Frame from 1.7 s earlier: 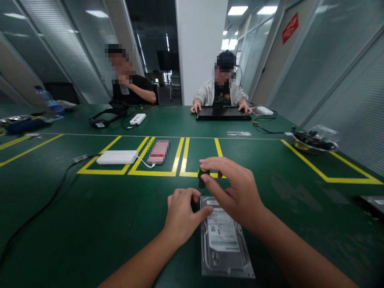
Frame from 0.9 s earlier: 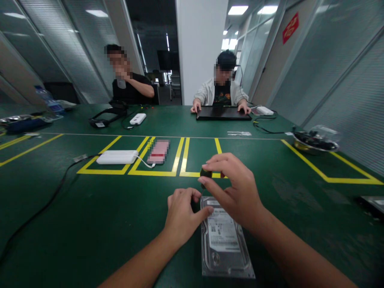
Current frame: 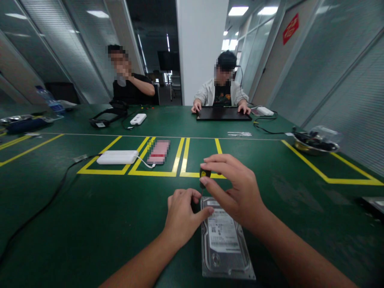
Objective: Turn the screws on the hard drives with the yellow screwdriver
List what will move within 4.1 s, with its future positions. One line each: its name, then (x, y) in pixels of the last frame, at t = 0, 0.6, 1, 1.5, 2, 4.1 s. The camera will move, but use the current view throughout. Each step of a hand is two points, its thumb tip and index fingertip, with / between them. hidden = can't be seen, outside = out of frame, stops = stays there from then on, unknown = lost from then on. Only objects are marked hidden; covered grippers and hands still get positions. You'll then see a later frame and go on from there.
yellow and black screwdriver: (205, 178) (203, 178) (207, 180) (205, 178) (202, 178) (275, 219)
left hand: (207, 208)/(199, 202) (207, 208)/(199, 203) (208, 208)/(199, 202) (207, 208)/(200, 202) (207, 207)/(199, 202) (217, 214)/(204, 199)
right hand: (205, 177)/(202, 169) (206, 177)/(201, 170) (202, 178)/(208, 173) (208, 175)/(201, 171) (210, 176)/(198, 167) (294, 249)/(277, 233)

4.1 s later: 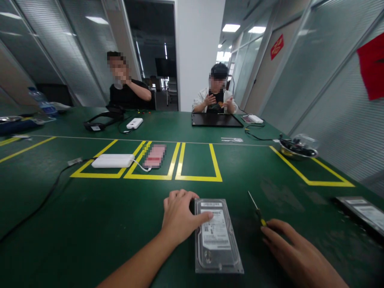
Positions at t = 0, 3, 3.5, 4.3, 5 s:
yellow and black screwdriver: (259, 215) (250, 206) (250, 206) (250, 206) (248, 191)
left hand: (210, 214)/(198, 201) (208, 210)/(196, 196) (207, 211)/(208, 207) (204, 213)/(206, 215) (205, 210)/(210, 212)
right hand: (276, 242)/(263, 230) (284, 209)/(281, 202) (213, 211)/(216, 206) (225, 215)/(218, 211) (250, 208)/(244, 202)

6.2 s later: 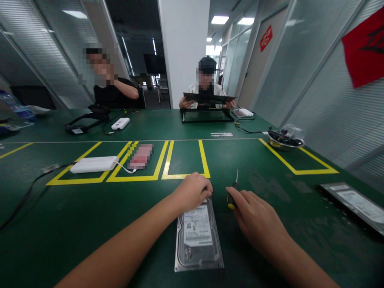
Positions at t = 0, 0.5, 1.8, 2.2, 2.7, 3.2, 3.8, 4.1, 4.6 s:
yellow and black screwdriver: (233, 194) (232, 194) (221, 167) (218, 169) stops
left hand: (209, 192)/(211, 196) (208, 193)/(210, 197) (209, 211)/(209, 199) (208, 211)/(209, 199) unknown
right hand: (239, 204)/(228, 190) (238, 204)/(228, 190) (224, 162)/(227, 150) (222, 164)/(224, 153) stops

